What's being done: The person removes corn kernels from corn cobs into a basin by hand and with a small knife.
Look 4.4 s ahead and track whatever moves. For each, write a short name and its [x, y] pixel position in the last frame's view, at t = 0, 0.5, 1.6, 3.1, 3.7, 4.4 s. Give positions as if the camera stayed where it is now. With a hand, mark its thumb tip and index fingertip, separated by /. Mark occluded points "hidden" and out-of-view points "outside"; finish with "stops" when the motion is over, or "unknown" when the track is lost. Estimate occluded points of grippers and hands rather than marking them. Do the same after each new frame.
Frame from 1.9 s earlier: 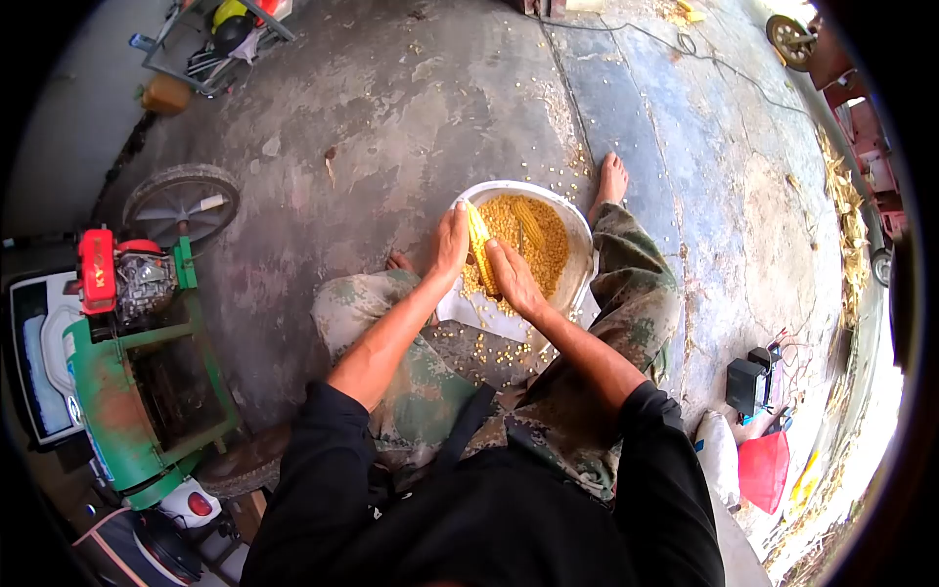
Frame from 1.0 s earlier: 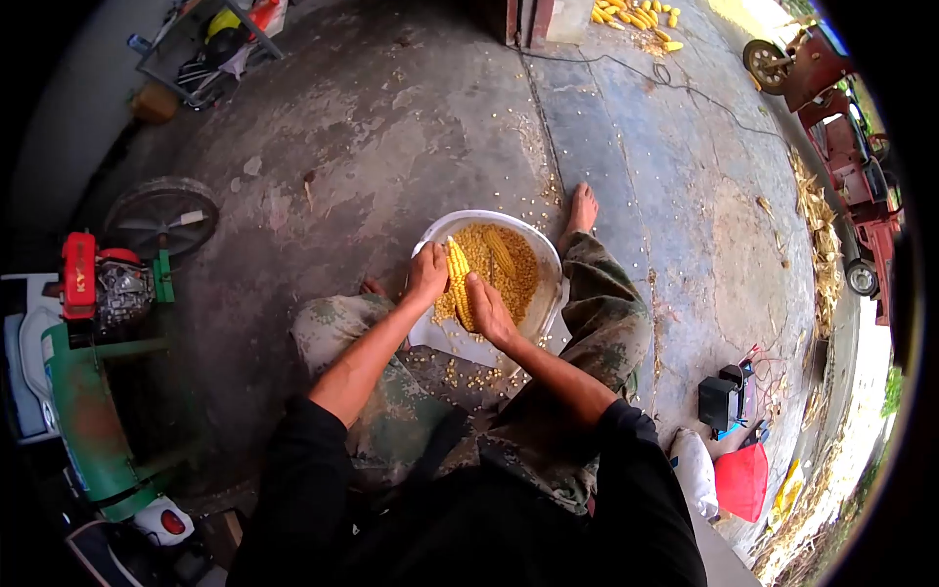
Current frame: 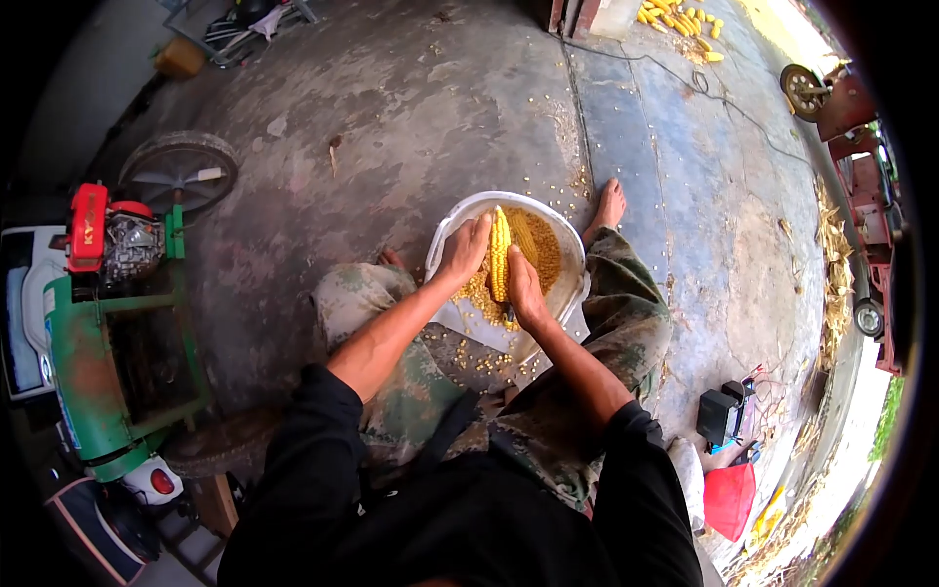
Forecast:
yellow corn cob: [499, 254] [495, 260] [500, 252] [517, 247] [517, 246] [524, 246]
left hand: [486, 217]/[482, 235] [485, 226]/[480, 234] [485, 231]/[486, 234] [512, 238]/[501, 254] [504, 239]/[499, 244] [513, 244]/[509, 252]
right hand: [518, 248]/[496, 263] [509, 254]/[499, 263] [523, 247]/[503, 260] [538, 240]/[514, 255] [535, 239]/[514, 251] [537, 230]/[520, 249]

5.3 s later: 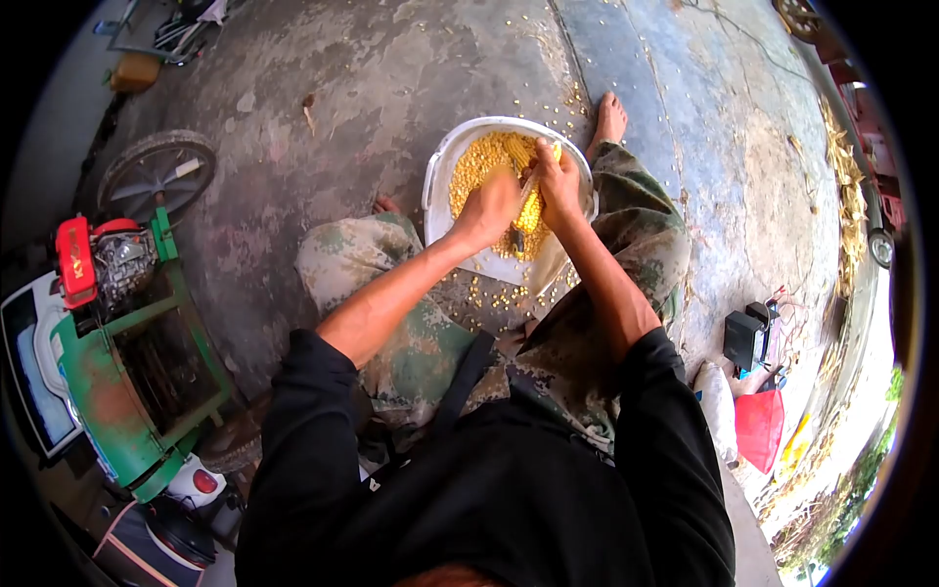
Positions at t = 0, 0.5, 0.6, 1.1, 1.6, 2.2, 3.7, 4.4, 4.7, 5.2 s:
yellow corn cob: [537, 194] [542, 182] [539, 185] [522, 191] [501, 193] [503, 206] [506, 206] [524, 217] [532, 210] [533, 211]
left hand: [514, 186]/[513, 186] [525, 184]/[528, 201] [524, 183]/[527, 195] [512, 164]/[522, 171] [504, 168]/[515, 186] [495, 174]/[505, 205] [492, 174]/[514, 189] [518, 190]/[521, 195] [521, 189]/[528, 210] [520, 197]/[517, 214]
right hand: [541, 143]/[534, 152] [567, 140]/[545, 146] [564, 142]/[543, 148] [549, 141]/[530, 150] [523, 155]/[508, 152] [510, 172]/[506, 171] [521, 163]/[515, 162] [531, 155]/[526, 167] [547, 150]/[536, 152] [546, 152]/[542, 159]

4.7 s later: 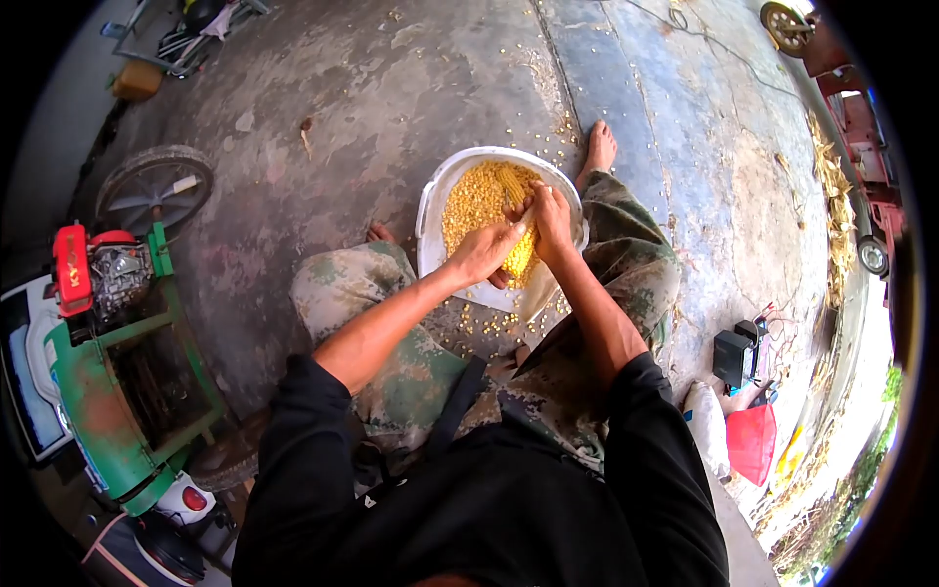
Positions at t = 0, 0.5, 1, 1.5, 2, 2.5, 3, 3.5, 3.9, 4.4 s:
yellow corn cob: [524, 241] [524, 241] [525, 242] [527, 232] [529, 231] [518, 238] [495, 231] stops
left hand: [514, 221]/[520, 240] [512, 228]/[509, 244] [520, 225]/[516, 232] [499, 206]/[507, 231] [516, 206]/[526, 217] [521, 215]/[527, 226] [497, 211]/[500, 229] [486, 211]/[492, 231] [495, 215]/[493, 244] [497, 209]/[500, 203]
right hand: [539, 182]/[528, 183] [537, 184]/[534, 190] [542, 187]/[537, 191] [554, 183]/[543, 184] [557, 183]/[546, 194] [545, 180]/[535, 190] [512, 191]/[504, 192] [502, 206]/[500, 197] [501, 207]/[503, 200] [519, 191]/[506, 185]

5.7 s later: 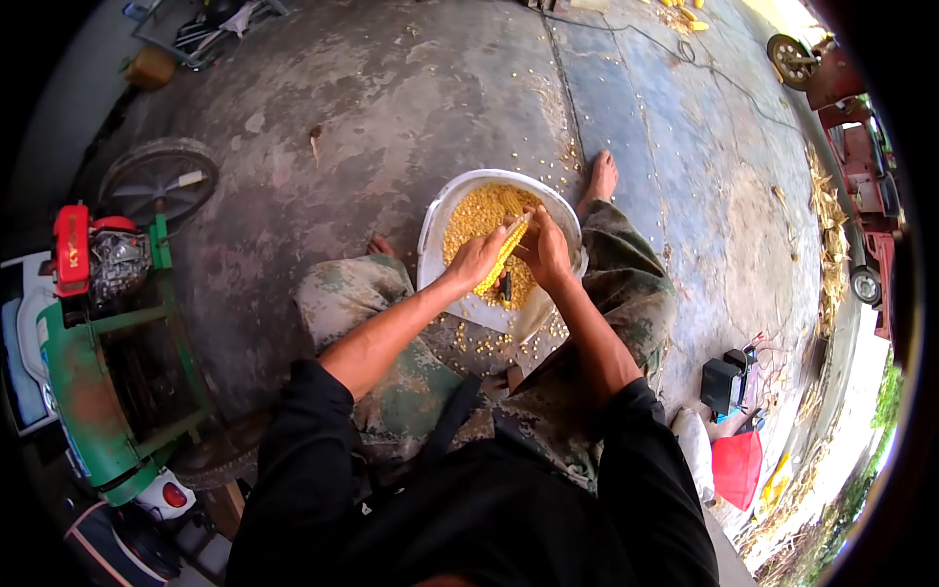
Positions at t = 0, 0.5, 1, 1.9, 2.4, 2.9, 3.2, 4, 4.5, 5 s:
yellow corn cob: [505, 252] [491, 255] [489, 252] [492, 245] [486, 245] [492, 247] [494, 252] [490, 244] [509, 257] [519, 264]
left hand: [504, 230]/[510, 249] [508, 239]/[512, 249] [508, 240]/[510, 242] [515, 243]/[506, 244] [502, 243]/[494, 247] [506, 239]/[505, 246] [507, 240]/[490, 236] [506, 238]/[502, 241] [506, 239]/[523, 248] [521, 247]/[520, 249]
right hand: [539, 206]/[520, 214] [518, 216]/[502, 230] [517, 220]/[500, 222] [519, 226]/[505, 228] [510, 223]/[496, 226] [523, 220]/[505, 226] [511, 220]/[499, 233] [515, 228]/[506, 213] [525, 211]/[510, 221] [535, 213]/[522, 226]

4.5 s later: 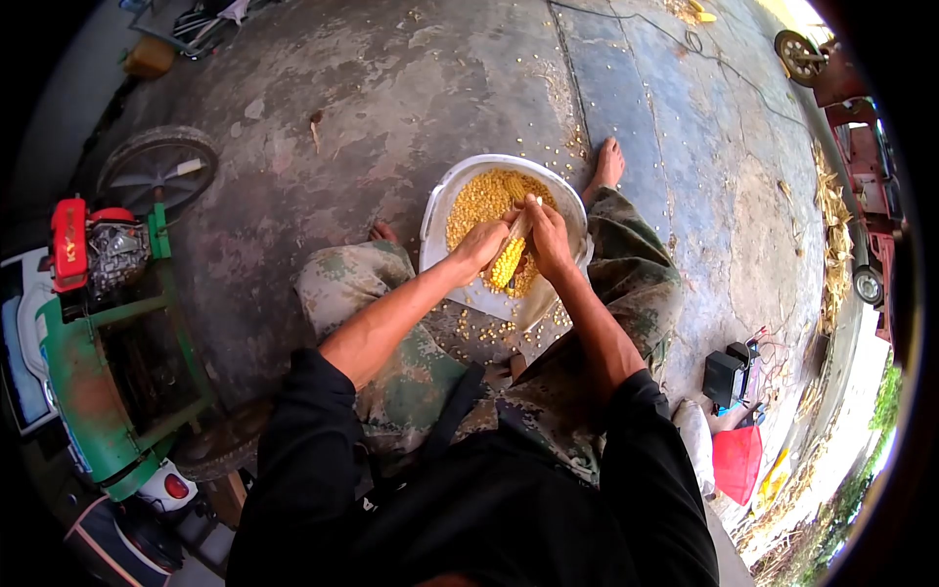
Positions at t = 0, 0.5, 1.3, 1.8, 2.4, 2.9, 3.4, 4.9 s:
yellow corn cob: [515, 244] [525, 251] [534, 248] [534, 249] [534, 247] [529, 242] [516, 215] [510, 208]
left hand: [512, 226]/[529, 235] [528, 234]/[526, 236] [529, 239]/[529, 234] [523, 239]/[524, 250] [527, 237]/[525, 251] [529, 236]/[526, 237] [520, 234]/[520, 236] [515, 222]/[510, 225]
right hand: [532, 197]/[516, 207] [541, 199]/[528, 212] [554, 196]/[540, 206] [552, 197]/[539, 207] [556, 192]/[542, 201] [550, 191]/[536, 196] [526, 202]/[511, 204] [515, 218]/[503, 213]

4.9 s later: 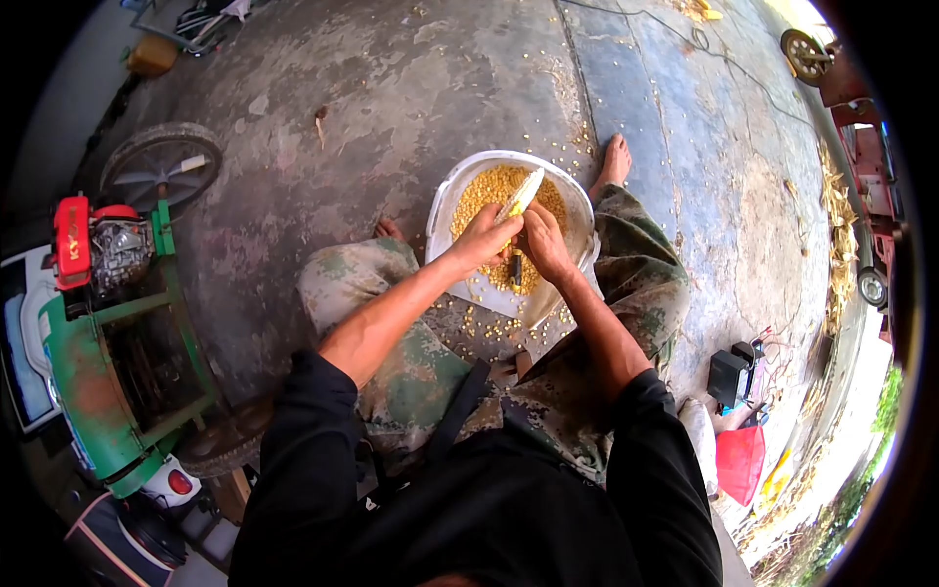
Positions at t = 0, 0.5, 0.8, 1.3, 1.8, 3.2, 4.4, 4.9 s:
yellow corn cob: [516, 205] [514, 198] [516, 203] [515, 205] [513, 201] [544, 220] [505, 185] [502, 194]
left hand: [521, 219]/[517, 222] [524, 224]/[512, 212] [522, 215]/[519, 218] [517, 214]/[512, 218] [531, 220]/[519, 214] [519, 218]/[528, 224] [506, 184]/[514, 195] [500, 175]/[513, 184]
right hand: [522, 215]/[509, 210] [524, 209]/[508, 209] [531, 200]/[512, 202] [524, 203]/[508, 210] [535, 201]/[516, 201] [560, 187]/[542, 199] [523, 198]/[507, 227] [526, 198]/[502, 220]

